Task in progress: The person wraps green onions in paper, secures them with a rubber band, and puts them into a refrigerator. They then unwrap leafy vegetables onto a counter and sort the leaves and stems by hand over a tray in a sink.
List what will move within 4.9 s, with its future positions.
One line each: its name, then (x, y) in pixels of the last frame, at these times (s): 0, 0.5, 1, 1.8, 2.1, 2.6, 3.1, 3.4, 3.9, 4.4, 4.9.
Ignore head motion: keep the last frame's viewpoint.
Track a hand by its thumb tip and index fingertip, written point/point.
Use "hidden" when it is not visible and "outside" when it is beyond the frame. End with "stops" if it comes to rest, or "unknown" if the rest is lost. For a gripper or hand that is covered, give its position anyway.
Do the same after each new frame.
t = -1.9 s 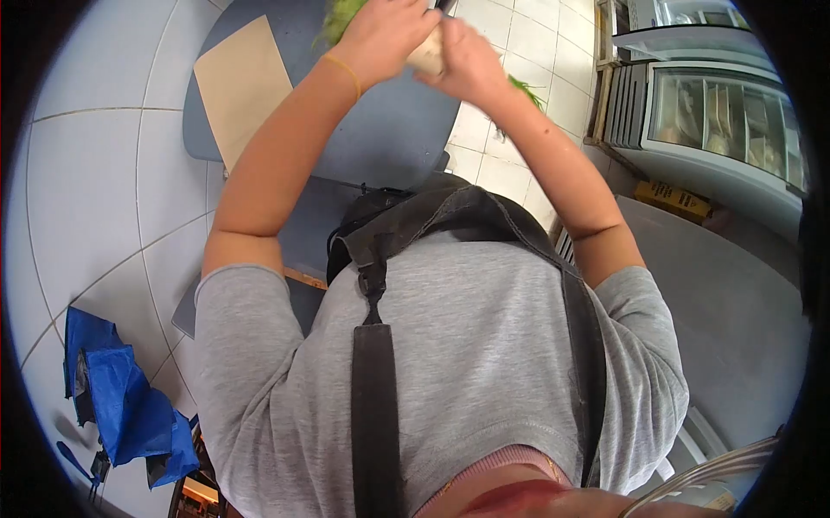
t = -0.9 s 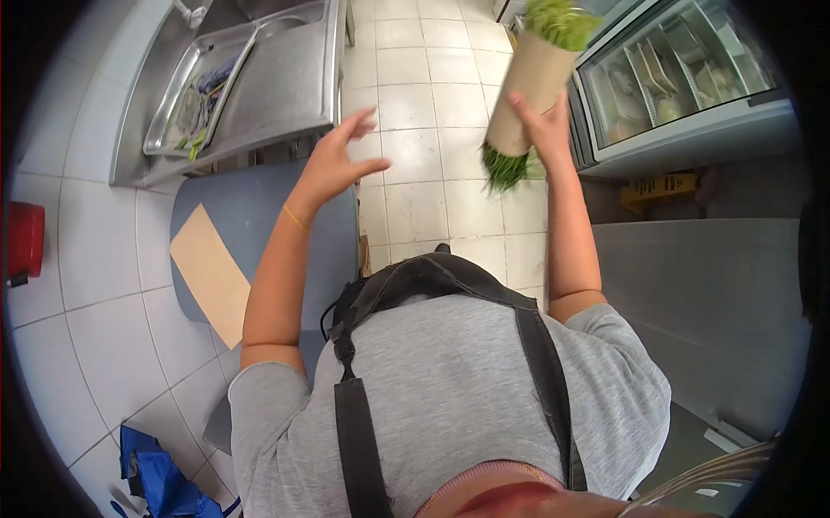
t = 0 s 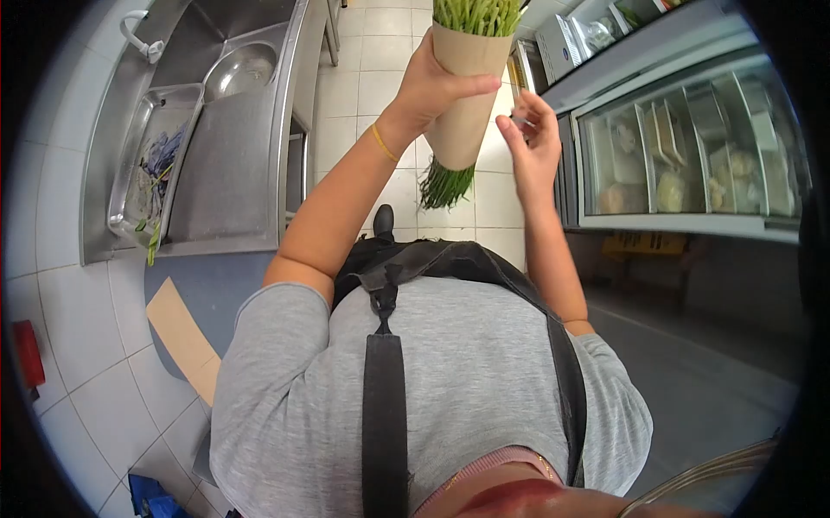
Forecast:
paper-wrapped green onion bunch: (463, 104) outside outside outside outside outside outside outside outside outside outside
yellow rubber band: (384, 142) (437, 6) outside outside outside outside outside outside outside outside outside
glass refrigerator door: (622, 62) (722, 149) stops
left hand: (499, 85)/(477, 35) outside outside outside outside outside outside outside outside outside outside
right hand: (497, 119)/(522, 95) (441, 19)/(448, 17) outside outside outside outside outside outside outside outside outside

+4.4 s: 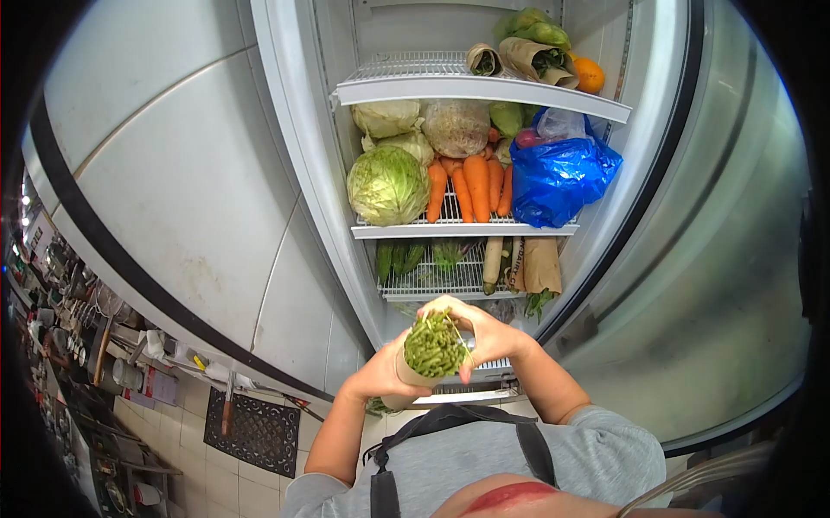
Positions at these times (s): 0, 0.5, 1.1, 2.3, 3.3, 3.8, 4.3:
paper-wrapped green onion bunch: (418, 366) (419, 376) (409, 357) (402, 319) (479, 72) (433, 51) (462, 62)
yellow rubber band: (434, 319) (437, 339) (417, 346) (404, 319) hidden hidden hidden
left hand: (430, 398)/(432, 330) (436, 398)/(445, 362) (430, 368)/(418, 328) (425, 303)/(388, 264) (338, 322)/(334, 287) (304, 365)/(299, 346) (324, 345)/(319, 326)
right hand: (464, 388)/(422, 314) (471, 389)/(428, 338) (464, 363)/(451, 365) (438, 344)/(437, 332) (468, 13)/(443, 21) (408, 20)/(408, 30) (448, 26)/(455, 18)

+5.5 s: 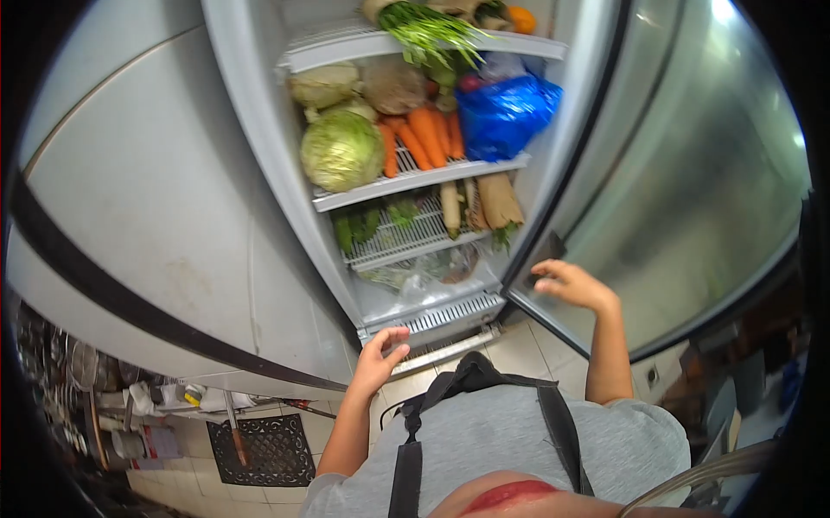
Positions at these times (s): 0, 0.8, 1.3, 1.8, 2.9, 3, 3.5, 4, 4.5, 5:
glass refrigerator door: (681, 188) (724, 344) (708, 410) hidden hidden hidden hidden hidden hidden hidden
left hand: (408, 348)/(407, 333) (639, 428)/(646, 417) (671, 477)/(674, 475) outside unknown
right hand: (538, 286)/(537, 274) (644, 500)/(652, 490) outside unknown

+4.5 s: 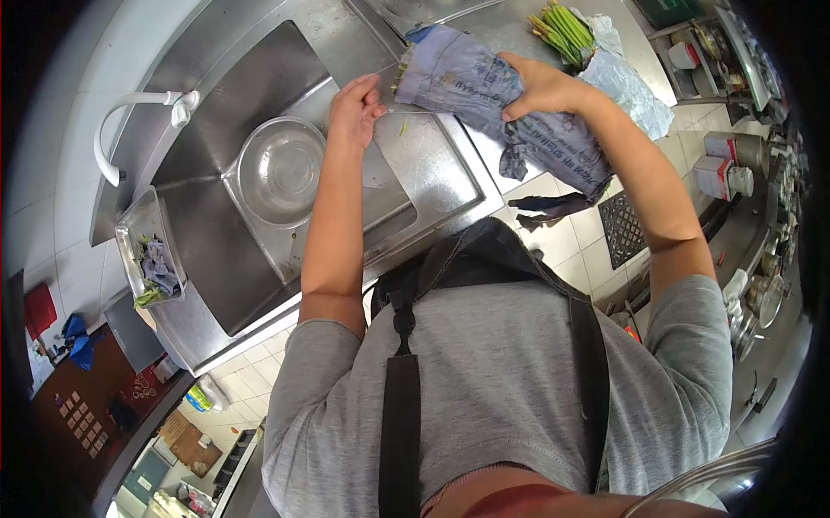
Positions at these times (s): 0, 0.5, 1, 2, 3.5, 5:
large bunch of leafy greens: (499, 106) (500, 85) (504, 126) (508, 137) (501, 142) (503, 86)
purple-blue printed wrapping paper: (499, 106) (500, 85) (504, 126) (508, 137) (501, 137) (469, 179)
purple rubber band: (384, 85) (304, 127) (333, 192) (409, 197) (407, 207) hidden
left hand: (372, 76)/(377, 77) (306, 99)/(310, 96) (343, 184)/(324, 129) (454, 177)/(455, 157) (440, 189)/(452, 184) outside
right hand: (508, 121)/(486, 67) (530, 107)/(487, 38) (450, 189)/(428, 146) (508, 192)/(494, 171) (517, 133)/(480, 99) (567, 41)/(558, 18)

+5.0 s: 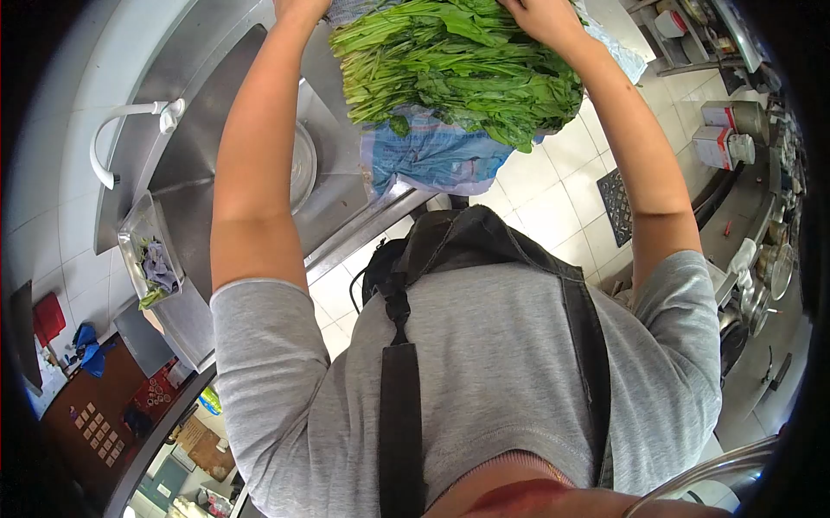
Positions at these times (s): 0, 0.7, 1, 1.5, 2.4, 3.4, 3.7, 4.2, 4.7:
large bunch of leafy greens: (454, 67) (454, 67) (454, 67) (454, 67) (454, 67) (456, 52) (461, 56) (463, 48) (467, 56)
purple rubber band: hidden (386, 117) (410, 124) (513, 117) (419, 128) (375, 87) (391, 103) (384, 139) (365, 38)
green stalks wrapped in white paper: (616, 49) (616, 49) (617, 50) (643, 30) (608, 15) (600, 18) stops
left hand: outside (439, 93)/(450, 71) (460, 93)/(469, 74) (535, 73)/(534, 55) (434, 78)/(430, 60) (419, 63)/(394, 40) (430, 77)/(424, 62) (420, 92)/(411, 76) (400, 39)/(392, 10)
right hand: outside (622, 107)/(637, 83) (579, 63)/(589, 13) (642, 19)/(609, 6) (608, 12)/outside (509, 133)/(482, 93) (539, 117)/(525, 79) (534, 118)/(520, 87) (568, 116)/(560, 87)

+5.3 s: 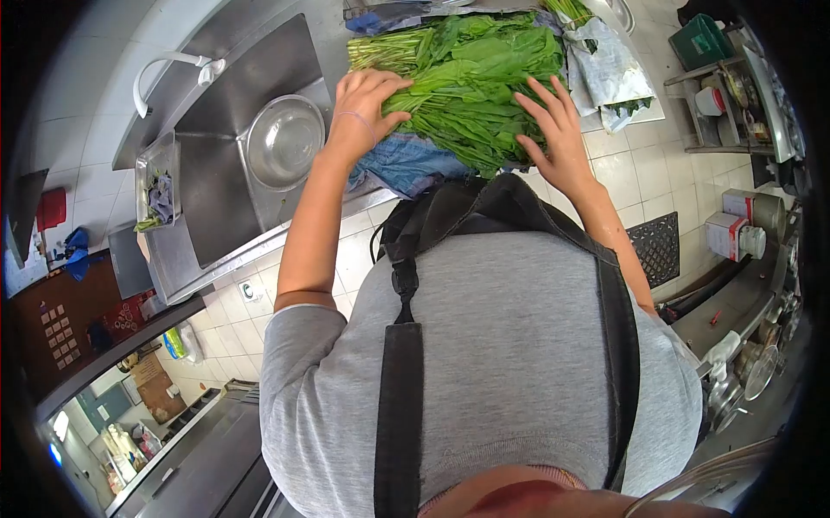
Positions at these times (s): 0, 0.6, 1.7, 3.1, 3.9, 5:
purple rubber band: (354, 119) (331, 151) (373, 65) (357, 121) (378, 133) (358, 106)
left hand: (403, 111)/(409, 84) (366, 115)/(363, 104) (420, 69)/(408, 67) (406, 103)/(401, 96) (421, 126)/(424, 118) (395, 89)/(412, 61)
right hand: (525, 135)/(520, 96) (481, 124)/(467, 103) (457, 113)/(440, 81) (448, 118)/(448, 104) (452, 111)/(447, 108) (580, 51)/(605, 15)

